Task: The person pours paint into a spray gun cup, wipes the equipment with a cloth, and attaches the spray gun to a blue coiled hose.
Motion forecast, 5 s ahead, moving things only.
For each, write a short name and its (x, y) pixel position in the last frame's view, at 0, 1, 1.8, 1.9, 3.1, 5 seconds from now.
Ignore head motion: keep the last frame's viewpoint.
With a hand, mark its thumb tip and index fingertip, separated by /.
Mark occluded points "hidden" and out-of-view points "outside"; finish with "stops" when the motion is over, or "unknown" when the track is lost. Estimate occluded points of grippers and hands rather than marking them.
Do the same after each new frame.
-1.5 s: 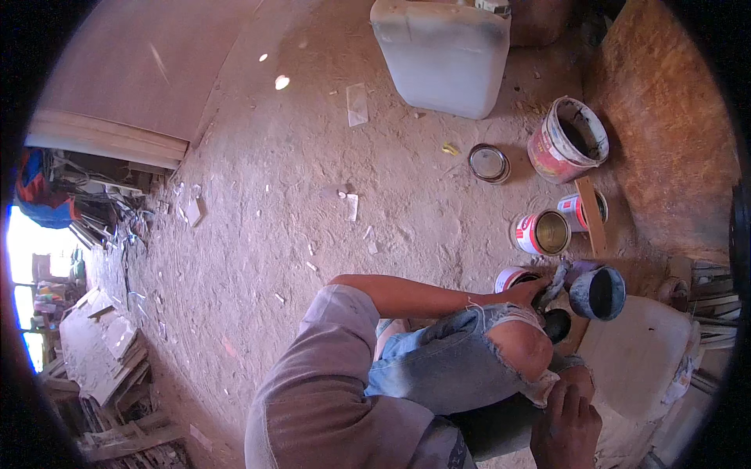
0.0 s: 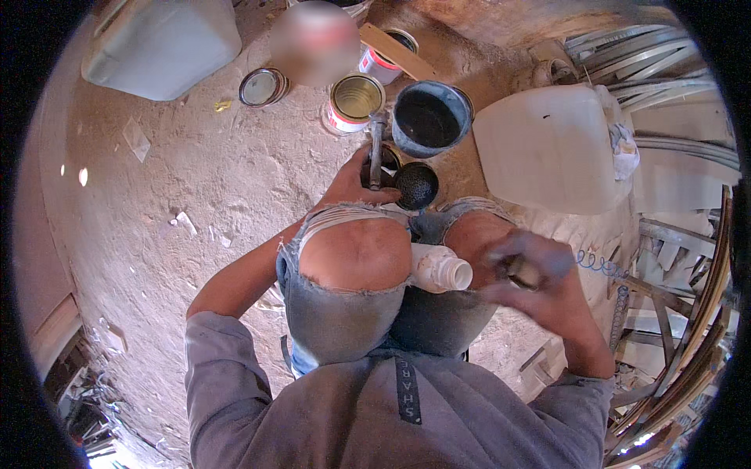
gray spray gun with paint cup: (385, 138) (395, 145) (409, 162) (409, 162) (392, 151) (381, 145)
small white plastic bottle: (437, 269) (502, 148) (504, 153) (504, 153) (504, 167) (432, 272)
small off-white bottle cap: (520, 272) (541, 157) hidden hidden (567, 167) (460, 276)
left hand: (399, 196)/(389, 149) (404, 204)/(390, 159) (407, 215)/(393, 167) (408, 216)/(392, 167) (398, 209)/(381, 162) (391, 201)/(381, 154)
right hand: (491, 296)/(490, 247) (509, 165)/(520, 134) (518, 158)/(510, 145) (520, 160)/(510, 145) (527, 188)/(525, 147) (469, 299)/(452, 287)

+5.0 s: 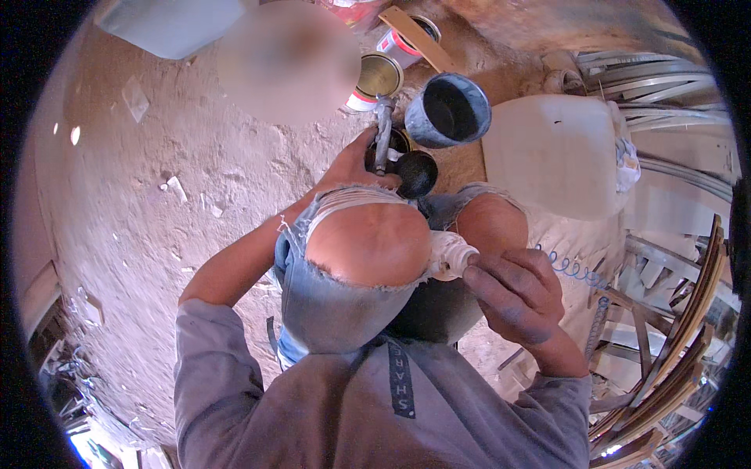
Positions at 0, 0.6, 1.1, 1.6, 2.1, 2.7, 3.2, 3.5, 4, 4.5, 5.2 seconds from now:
gray spray gun with paint cup: (392, 127) (392, 127) (387, 124) (394, 128) (394, 126) (391, 127) (387, 123) (387, 119) (399, 132) (415, 140) (461, 143)
small white plastic bottle: (447, 256) (451, 255) (446, 253) (441, 253) (444, 256) (446, 261) (443, 256) (437, 254) (486, 163) (480, 165) hidden
small off-white bottle cap: (475, 261) (473, 261) (466, 259) (456, 254) (461, 263) (465, 269) (461, 265) (451, 262) (494, 161) (484, 165) hidden
round paint cup lid: (415, 172) (415, 172) (415, 172) (415, 172) (415, 172) (415, 172) (415, 172) (415, 172) (415, 172) (415, 172) (577, 176)
left hand: (397, 183)/(390, 136) (396, 184)/(391, 138) (397, 181)/(389, 134) (401, 185)/(392, 134) (400, 186)/(386, 135) (399, 186)/(391, 135) (398, 184)/(388, 133) (397, 181)/(388, 138) (403, 193)/(395, 142) (416, 199)/(412, 148) (453, 196)/(448, 149)
right hand: (478, 286)/(469, 271) (488, 283)/(473, 268) (500, 271)/(497, 240) (452, 229)/(456, 169) (472, 295)/(460, 257) (473, 303)/(475, 253) (468, 292)/(464, 246) (458, 285)/(453, 236) (492, 165)/(501, 151) (477, 170)/(485, 160) (556, 192)/(553, 169)

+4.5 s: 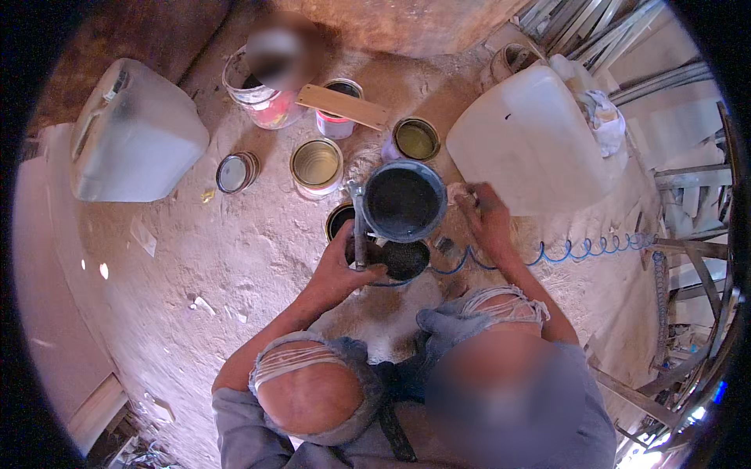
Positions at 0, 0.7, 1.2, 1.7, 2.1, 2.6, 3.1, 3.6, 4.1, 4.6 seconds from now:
gray spray gun with paint cup: (366, 213) (415, 194) (418, 197) (414, 204) (441, 140) (625, 191) (700, 223) (699, 224) (695, 227) (668, 226)
round paint cup lid: (404, 258) (529, 183) (482, 179) (475, 177) (516, 83) (712, 199) hidden hidden hidden (730, 228)
blue coiled air hose: (563, 249) (563, 249) (563, 249) (563, 249) (579, 249) (644, 254) (621, 229) (620, 227) (612, 227) (668, 249)
left hand: (385, 271)/(369, 220) (424, 252)/(407, 203) (428, 253)/(412, 205) (423, 256)/(404, 211) (462, 214)/(436, 163) (599, 261)/(581, 194) (623, 255)/(625, 245) (625, 257)/(623, 247) (613, 254)/(616, 247) (602, 250)/(604, 242)
right hand: (455, 204)/(463, 188) (528, 203)/(521, 174) (470, 216)/(474, 150) (464, 211)/(466, 152) (443, 231)/(455, 176) (558, 217)/(575, 192) (687, 227)/(670, 213) (688, 234)/(668, 215) (687, 237)/(664, 217) (646, 228)/(630, 222)

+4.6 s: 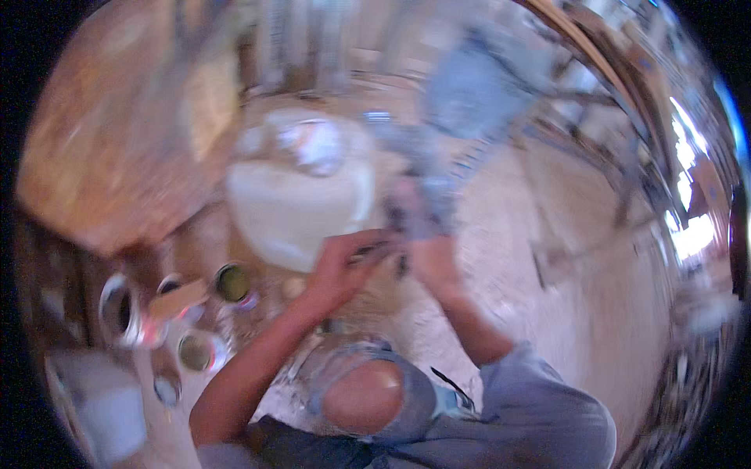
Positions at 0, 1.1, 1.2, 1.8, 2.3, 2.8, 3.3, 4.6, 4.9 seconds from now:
gray spray gun with paint cup: (428, 158) (383, 188) (370, 192) (418, 191) (428, 150) (436, 115) (456, 146) (462, 143) (448, 178)
round paint cup lid: (487, 68) (408, 98) (394, 93) (470, 106) (473, 72) (466, 56) (508, 72) (515, 63) (514, 104)
flat wooden slat: (178, 300) (178, 300) (178, 300) (178, 300) (178, 300) (178, 300) (181, 298) (300, 271) (389, 207)
blue coiled air hose: (469, 158) (537, 201) (521, 193) (461, 184) (410, 231) (404, 201) (420, 220) (424, 210) (463, 170)
left hand: (388, 251)/(391, 236) (356, 173)/(355, 165) (352, 173)/(349, 165) (383, 172)/(373, 170) (388, 148)/(377, 152) (192, 309)/(187, 280) (195, 305)/(189, 284) (348, 199)/(351, 196) (414, 166)/(413, 158)
right hand: (398, 195)/(388, 202) (379, 241)/(388, 232) (371, 240)/(381, 232) (406, 220)/(403, 223) (430, 171)/(414, 182) (431, 144)/(419, 139) (445, 179)/(437, 185) (450, 160)/(429, 170) (440, 203)/(427, 199)

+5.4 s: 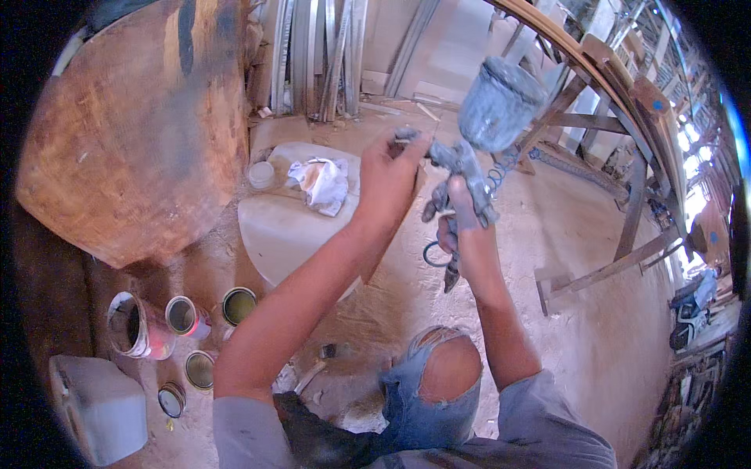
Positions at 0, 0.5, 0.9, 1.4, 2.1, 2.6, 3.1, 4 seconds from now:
gray spray gun with paint cup: (467, 162) (407, 142) (392, 165) (383, 156) (384, 159) (383, 156) (412, 167) (373, 159)
round paint cup lid: (514, 80) (434, 32) (435, 46) (420, 57) (424, 57) (426, 48) (456, 61) (417, 52)
flat wooden slat: (391, 231) (321, 246) (322, 253) (329, 234) (339, 237) (314, 248) (342, 197) (325, 234)
blue coiled air hose: (495, 178) (452, 174) (483, 210) (519, 225) (517, 223) (501, 219) (477, 194) (512, 219)
left hand: (423, 139)/(422, 143) (357, 121)/(362, 124) (336, 137)/(339, 137) (335, 150)/(348, 134) (343, 145)/(347, 129) (340, 146)/(342, 129) (365, 144)/(364, 155) (333, 144)/(334, 129)
right hand: (455, 178)/(441, 194) (383, 157)/(378, 178) (376, 181)/(371, 190) (387, 185)/(377, 201) (385, 188)/(377, 201) (380, 181)/(371, 194) (391, 186)/(384, 186) (374, 185)/(368, 192)

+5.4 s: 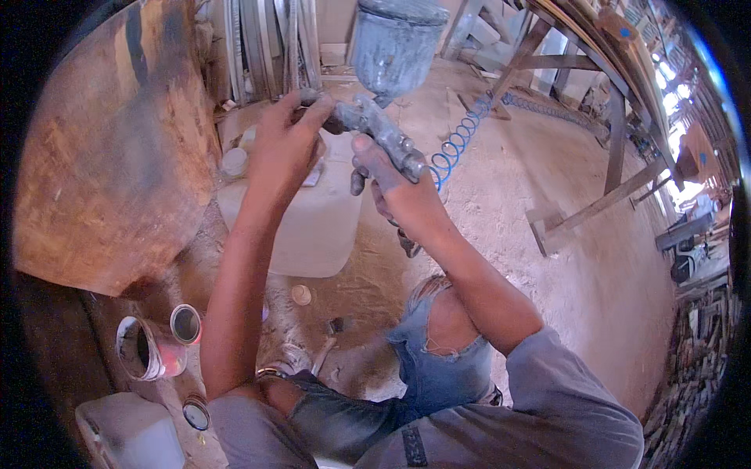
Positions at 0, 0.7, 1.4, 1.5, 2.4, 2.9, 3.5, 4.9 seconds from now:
gray spray gun with paint cup: (375, 121) (377, 121) (353, 122) (354, 123) (335, 119) (336, 119) (334, 120) (344, 118)
round paint cup lid: (402, 9) (401, 12) (380, 8) (380, 9) (363, 6) (360, 4) (359, 3) hidden
flat wooden slat: (317, 152) (318, 157) hidden hidden (266, 211) (264, 209) (263, 206) (260, 217)
blue coiled air hose: (455, 143) (460, 138) (485, 148) (488, 149) (491, 161) (493, 162) (490, 162) (481, 178)
left hand: (329, 102)/(327, 109) (330, 104)/(328, 107) (317, 105)/(311, 102) (317, 105)/(312, 104) (296, 108)/(294, 97) (299, 105)/(291, 92) (292, 110)/(291, 96) (280, 114)/(290, 90)
right hand: (357, 141)/(357, 170) (358, 142)/(354, 166) (346, 145)/(342, 154) (347, 146)/(343, 154) (344, 148)/(341, 151) (341, 147)/(340, 155) (341, 147)/(339, 159) (348, 148)/(347, 166)

